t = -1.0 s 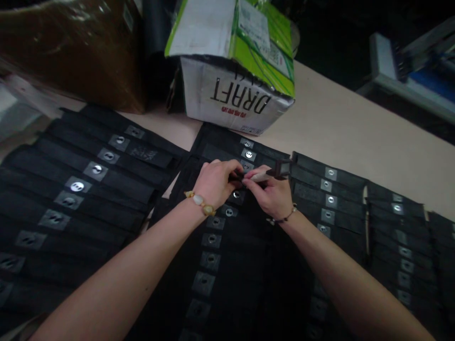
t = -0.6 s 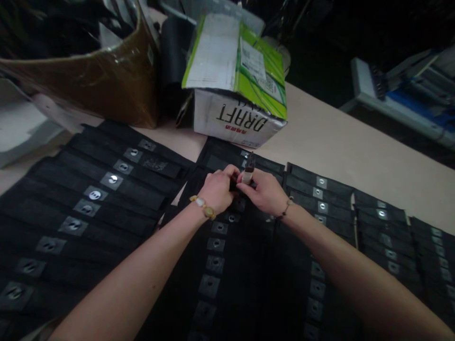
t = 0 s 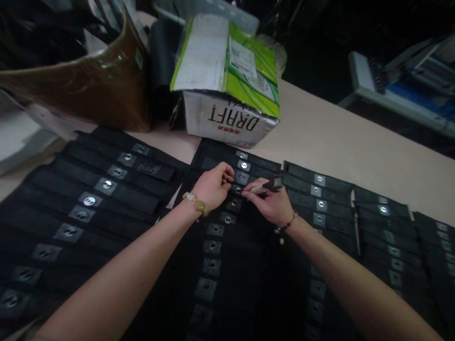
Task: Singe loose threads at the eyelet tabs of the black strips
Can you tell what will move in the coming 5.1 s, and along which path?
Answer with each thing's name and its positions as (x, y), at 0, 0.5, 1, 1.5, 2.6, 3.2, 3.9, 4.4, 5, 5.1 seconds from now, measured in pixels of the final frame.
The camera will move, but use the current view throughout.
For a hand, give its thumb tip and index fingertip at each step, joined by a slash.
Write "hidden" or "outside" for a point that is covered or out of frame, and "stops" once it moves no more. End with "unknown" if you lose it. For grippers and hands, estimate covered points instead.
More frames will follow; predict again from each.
slim pale hand tool with a black plug-like end: (264, 188) (271, 170) (256, 160) (264, 173) (258, 146) (274, 149) (254, 144) (239, 141) (266, 127) (253, 139)
left hand: (228, 185)/(234, 177) (240, 175)/(243, 174) (236, 177)/(238, 167) (231, 172)/(239, 164) (236, 165)/(239, 155) (241, 154)/(243, 152) (238, 154)/(239, 152) (234, 153)/(236, 150) (230, 154)/(239, 148) (228, 153)/(237, 147)
right hand: (245, 190)/(245, 192) (249, 175)/(250, 175) (240, 170)/(240, 171) (246, 175)/(246, 176) (242, 156)/(242, 157) (254, 150)/(254, 151) (243, 148)/(243, 149) (237, 148)/(237, 146) (248, 138)/(251, 132) (247, 141)/(250, 137)

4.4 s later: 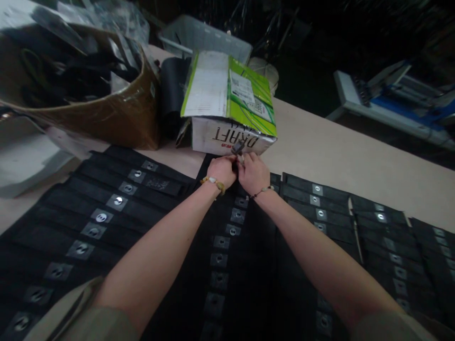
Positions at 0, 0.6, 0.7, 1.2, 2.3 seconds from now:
slim pale hand tool with a black plug-like end: (240, 156) (265, 145) (254, 155) (266, 160) hidden
left hand: (236, 167)/(238, 164) (232, 169)/(240, 163) (231, 167)/(239, 162) (230, 167)/(238, 163) outside
right hand: (238, 163)/(238, 161) (249, 155)/(251, 149) (248, 157)/(250, 153) (252, 169)/(253, 165) unknown

